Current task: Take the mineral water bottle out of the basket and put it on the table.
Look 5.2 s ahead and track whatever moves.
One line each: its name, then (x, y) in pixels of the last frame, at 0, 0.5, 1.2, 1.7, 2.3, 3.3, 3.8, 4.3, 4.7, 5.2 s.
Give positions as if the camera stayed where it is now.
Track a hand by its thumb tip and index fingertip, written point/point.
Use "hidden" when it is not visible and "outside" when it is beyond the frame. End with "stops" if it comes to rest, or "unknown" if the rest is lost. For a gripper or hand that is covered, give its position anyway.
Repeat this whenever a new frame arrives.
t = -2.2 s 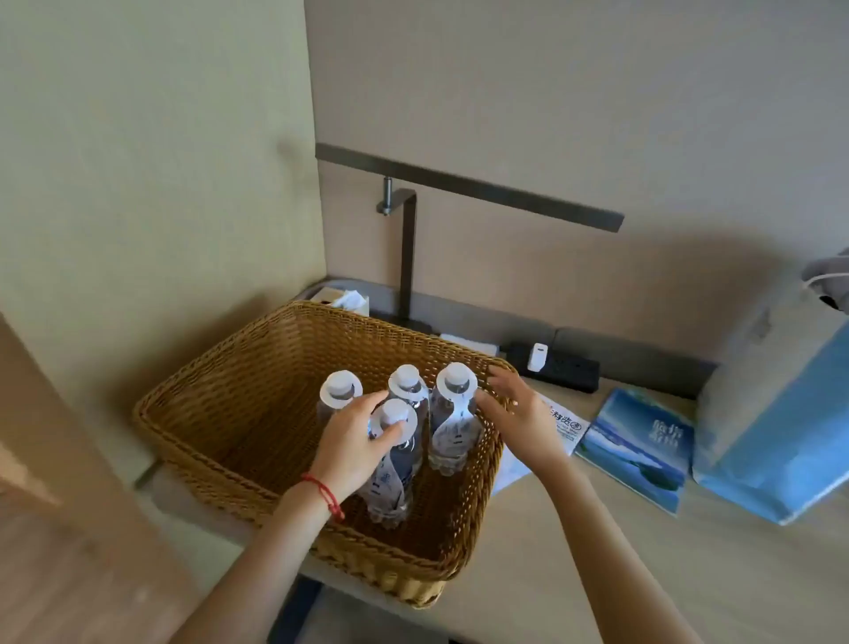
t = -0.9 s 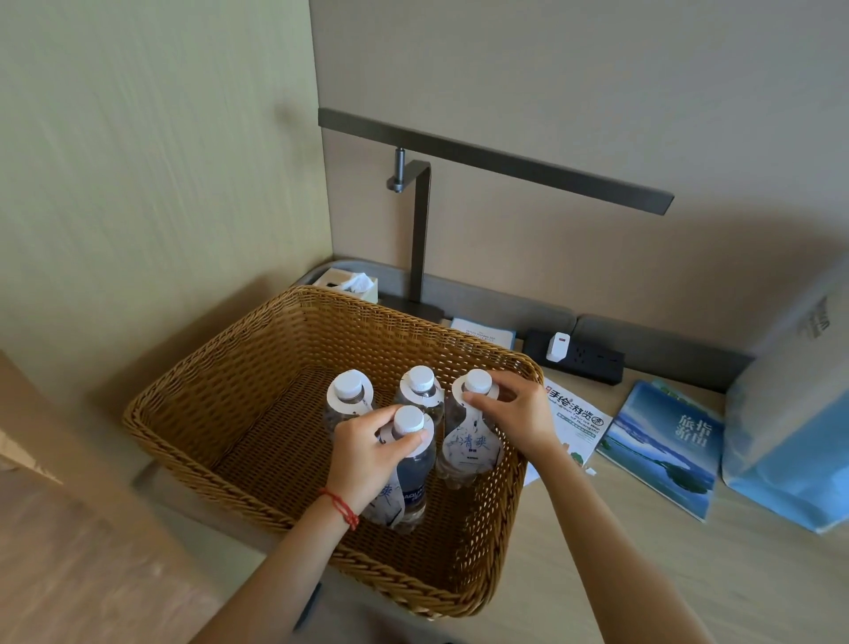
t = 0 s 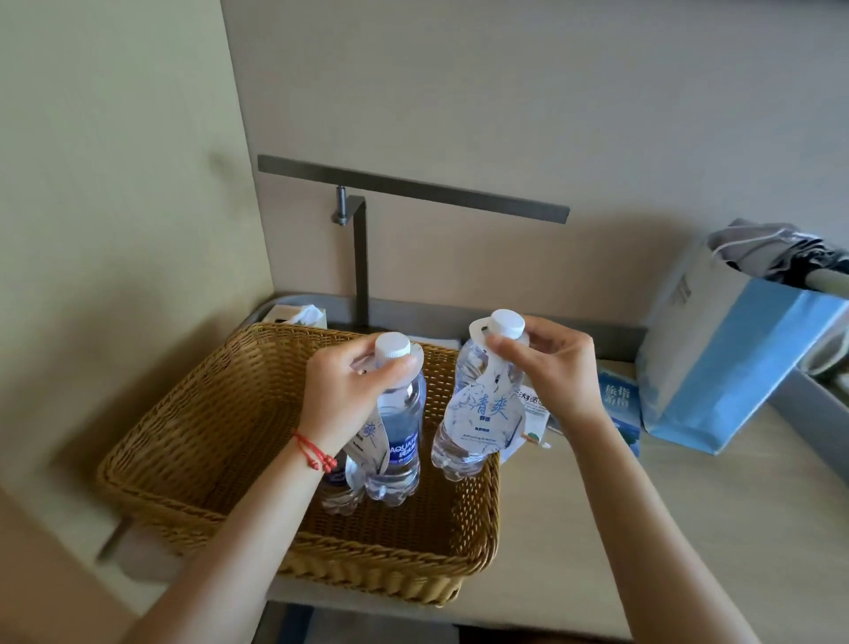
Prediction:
clear water bottle with blue band: (394, 422) (503, 417) (776, 518) (751, 475) (727, 469) (711, 457) (708, 466) stops
clear water bottle with blue band: (479, 398) (618, 431) outside outside (816, 483) (797, 469) stops
white paper bottle neck tag: (370, 437) (480, 428) (816, 540) (773, 480) (746, 472) (734, 468) (755, 458) stops
white paper bottle neck tag: (483, 408) (636, 450) outside outside outside (842, 472) stops
left hand: (416, 356)/(409, 337) (558, 347)/(548, 322) outside outside/(843, 412) (800, 426)/(791, 406) (777, 420)/(763, 400) (783, 432)/(761, 404) (718, 480)/(678, 452) (721, 563)/(659, 519) outside/(469, 604)
right hand: (489, 340)/(495, 323) (646, 356)/(662, 336) outside outside outside (848, 430)/outside outside (843, 516)/outside (840, 569)/(826, 526) (710, 624)/(691, 562)

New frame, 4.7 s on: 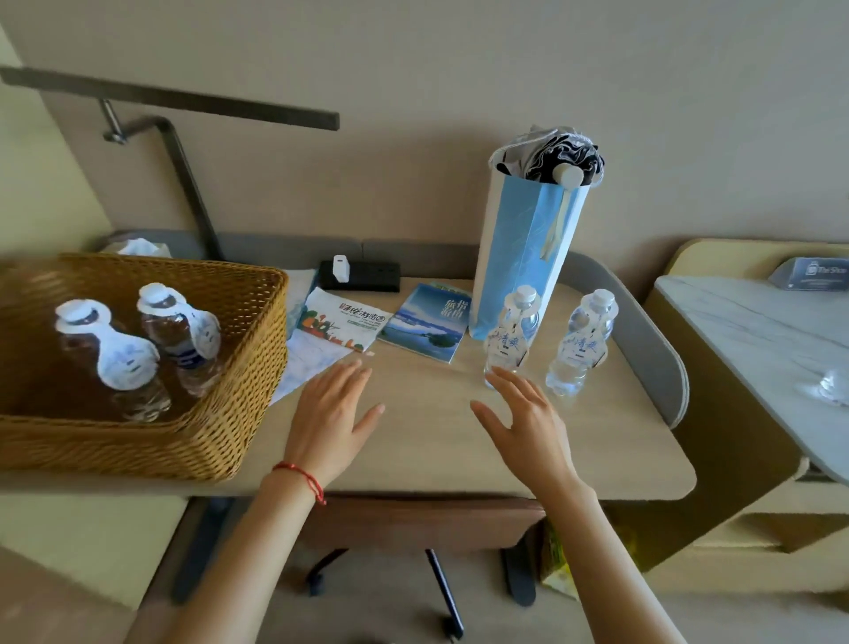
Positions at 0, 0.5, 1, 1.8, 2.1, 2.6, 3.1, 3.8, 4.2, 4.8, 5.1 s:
clear water bottle with blue band: (113, 361) (113, 361) (113, 361) (108, 354) (118, 356) (112, 354) (98, 347) outside outside outside outside
clear water bottle with blue band: (180, 340) (180, 340) (180, 340) (180, 340) (184, 335) (183, 334) (180, 331) (104, 270) (36, 282) (31, 467) (159, 513)
white paper bottle neck tag: (119, 353) (119, 353) (119, 353) (125, 347) (128, 364) (108, 366) (94, 355) (2, 292) outside outside outside
white paper bottle neck tag: (198, 327) (198, 327) (198, 327) (198, 327) (194, 309) (181, 314) (180, 303) (141, 258) (83, 272) (72, 476) (204, 545)
left hand: (382, 402)/(364, 380) (135, 471)/(115, 439) (1, 420)/outside (77, 316)/(63, 295) (103, 318)/(97, 300) (104, 317)/(102, 300) (79, 300)/(88, 303) outside outside outside outside
right hand: (474, 398)/(486, 370) (321, 437)/(336, 398) (165, 395)/(192, 363) (165, 298)/(185, 279) (151, 297)/(168, 276) (154, 305)/(157, 283) (153, 296)/(158, 276) (66, 201)/(59, 186) outside outside (144, 419)/(137, 400)

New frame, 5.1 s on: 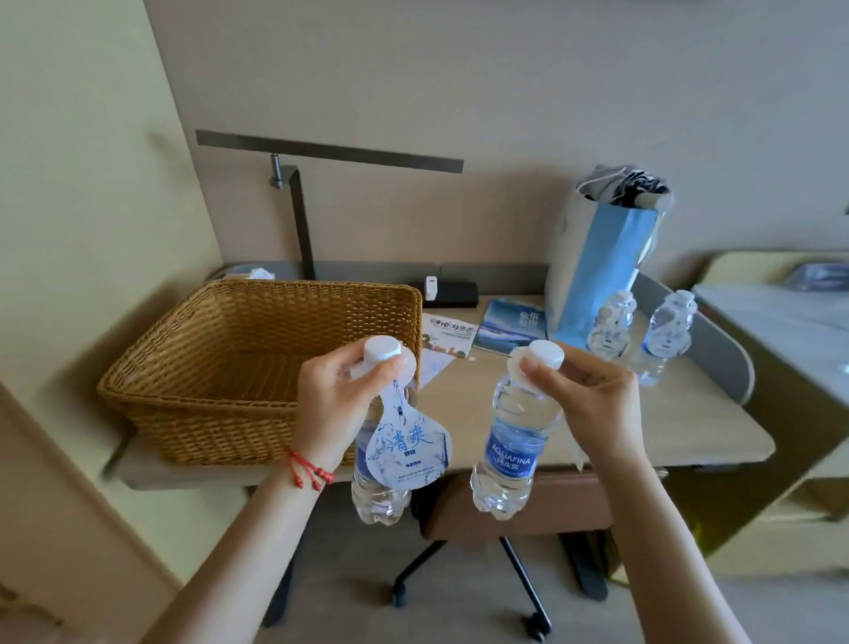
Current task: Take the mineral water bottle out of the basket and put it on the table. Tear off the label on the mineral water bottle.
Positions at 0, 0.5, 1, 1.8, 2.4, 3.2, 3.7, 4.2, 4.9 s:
clear water bottle with blue band: (382, 433) (555, 407) (557, 375) (527, 341) (523, 346) stops
clear water bottle with blue band: (517, 430) (691, 412) (664, 375) (625, 357) (630, 362) (636, 365) stops
white paper bottle neck tag: (405, 440) (576, 414) (575, 383) (537, 349) (536, 354) (543, 352) stops
white paper bottle neck tag: (574, 440) hidden hidden (631, 340) (640, 345) (654, 368) (655, 364) (669, 362) (686, 386)
left hand: (402, 354)/(402, 340) (578, 346)/(569, 334) (581, 329)/(572, 318) (552, 310)/(538, 302) (544, 317)/(532, 306) (634, 360)/(611, 341) (647, 368)/(622, 347) (651, 366)/(626, 343) (657, 361)/(623, 344)
right hand: (522, 361)/(527, 347) (675, 358)/(681, 339) (653, 338)/(660, 326) (624, 338)/(628, 325) (628, 346)/(637, 334) (660, 338)/(656, 353) (646, 341)/(649, 342) (653, 331)/(654, 337) (681, 358)/(684, 364)

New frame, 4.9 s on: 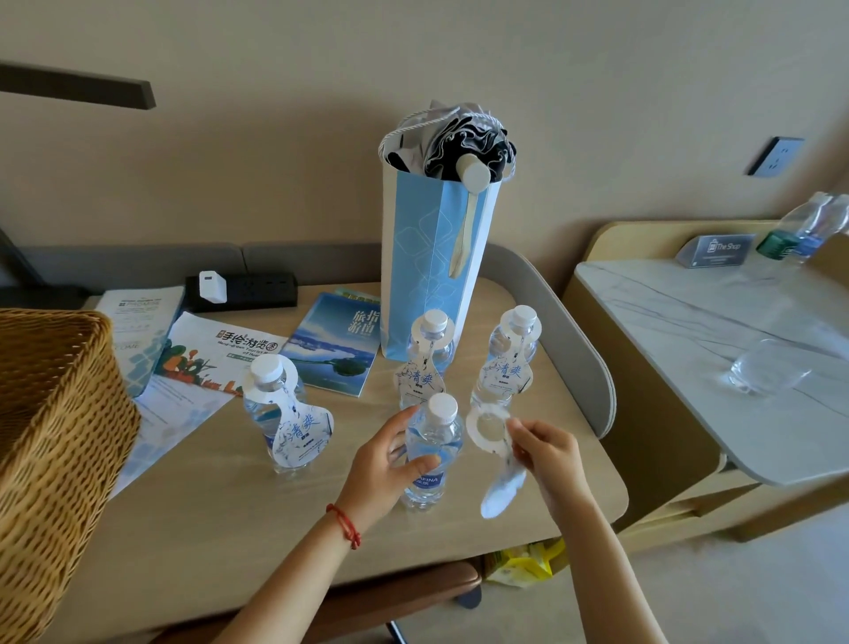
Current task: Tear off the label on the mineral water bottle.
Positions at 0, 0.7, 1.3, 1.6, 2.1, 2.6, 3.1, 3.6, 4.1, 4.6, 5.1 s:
white paper bottle neck tag: (299, 428) (299, 428) (299, 428) (299, 428) (299, 428) (300, 424) (303, 407) (285, 412) (268, 414) (277, 393) (341, 484)
white paper bottle neck tag: (501, 475) (514, 510) stops
left hand: (446, 459)/(422, 406) (450, 457)/(423, 405) (401, 473)/(385, 439) (310, 488)/(291, 453) (239, 421)/(234, 389) (268, 413)/(266, 374) (264, 407)/(264, 370) (263, 411)/(267, 371) (270, 419)/(266, 372) (259, 411)/(256, 369) (275, 417)/(262, 371)
right hand: (506, 422)/(505, 437) (514, 452)/(506, 461) (497, 425)/(488, 427) (436, 438)/(437, 419) (305, 391)/(318, 381) (298, 365)/(286, 372) (290, 349)/(282, 358) (285, 357)/(272, 367) (274, 353)/(259, 360) (272, 321)/(267, 337) (347, 417)/(341, 435)

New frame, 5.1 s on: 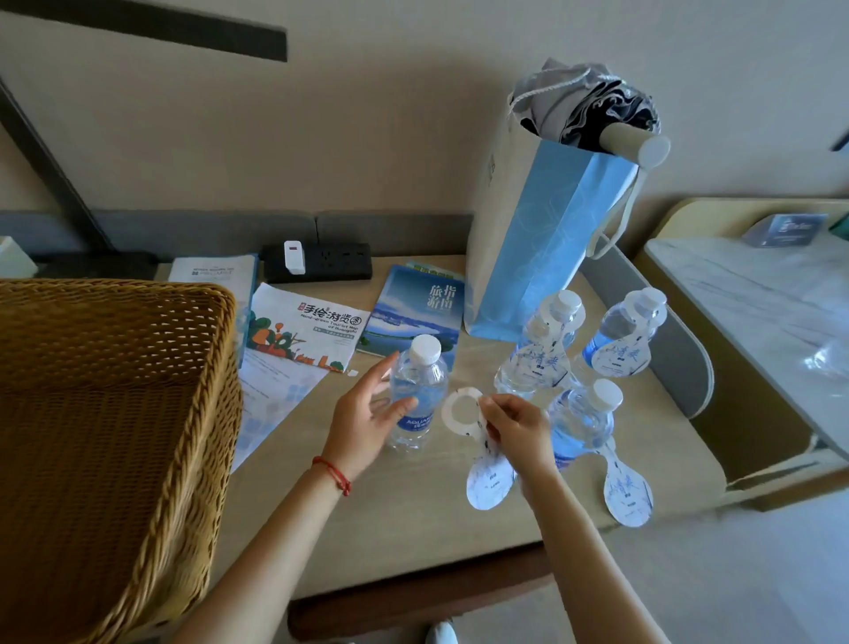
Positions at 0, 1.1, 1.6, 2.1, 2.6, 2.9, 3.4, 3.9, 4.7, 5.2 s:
white paper bottle neck tag: (625, 351) (625, 351) (625, 351) (625, 351) (625, 351) (625, 351) (625, 351) (639, 319) (646, 374) (636, 462)
white paper bottle neck tag: (487, 465) (478, 500) stops
left hand: (415, 397)/(397, 350) (453, 465)/(440, 432) (694, 523)/(639, 474) (723, 420)/(680, 383) (678, 344)/(627, 325) (645, 329)/(615, 308) (651, 331)/(613, 308) (644, 332)/(611, 311) (680, 369)/(613, 350) (655, 415)/(602, 405)
right hand: (481, 398)/(480, 416) (506, 479)/(508, 464) (712, 501)/(697, 475) (744, 401)/(734, 381) (701, 323)/(687, 316) (676, 300)/(661, 296) (646, 291)/(649, 294) (655, 282)/(663, 285) (656, 346)/(657, 354) (636, 403)/(639, 419)

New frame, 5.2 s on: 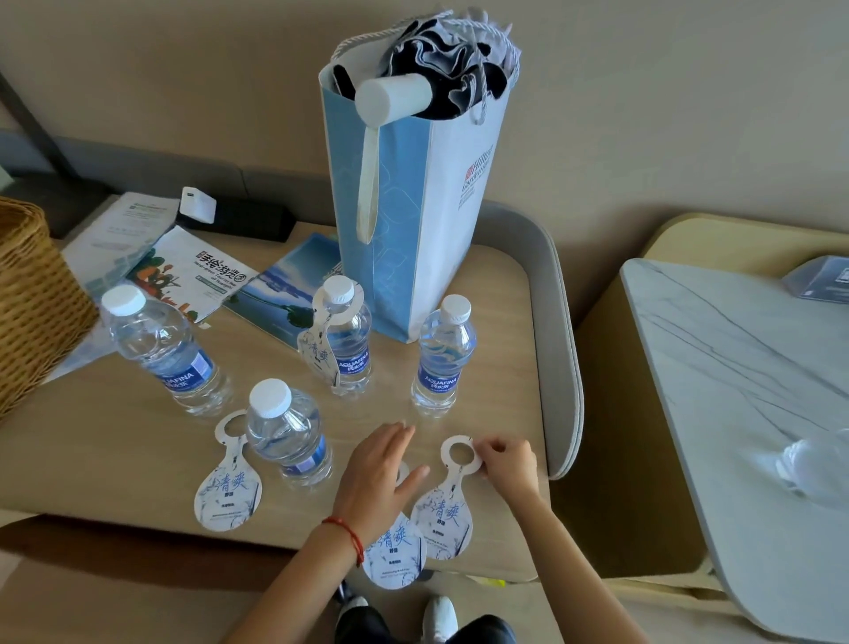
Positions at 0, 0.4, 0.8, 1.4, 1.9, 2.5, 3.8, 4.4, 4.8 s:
clear water bottle with blue band: (345, 337) (345, 337) (345, 337) (345, 337) (333, 336) (331, 332) (321, 332) stops
white paper bottle neck tag: (317, 345) (317, 345) (317, 345) (317, 345) (315, 344) (318, 339) (364, 462) (367, 478) (367, 478)
left hand: (431, 456)/(412, 430) (429, 443)/(415, 413) (403, 372)/(386, 334) (302, 291)/(308, 271) (312, 311)/(324, 287) (317, 334)/(311, 303) (316, 333)/(314, 291) (311, 336)/(307, 305) (222, 378)/(270, 369)
right hand: (479, 443)/(477, 462) (468, 410)/(468, 415) (425, 336)/(427, 326) (368, 283)/(374, 281) (362, 314)/(350, 323) (352, 296)/(332, 307) (383, 401)/(375, 413) (384, 406)/(392, 417) (433, 383)/(459, 378)

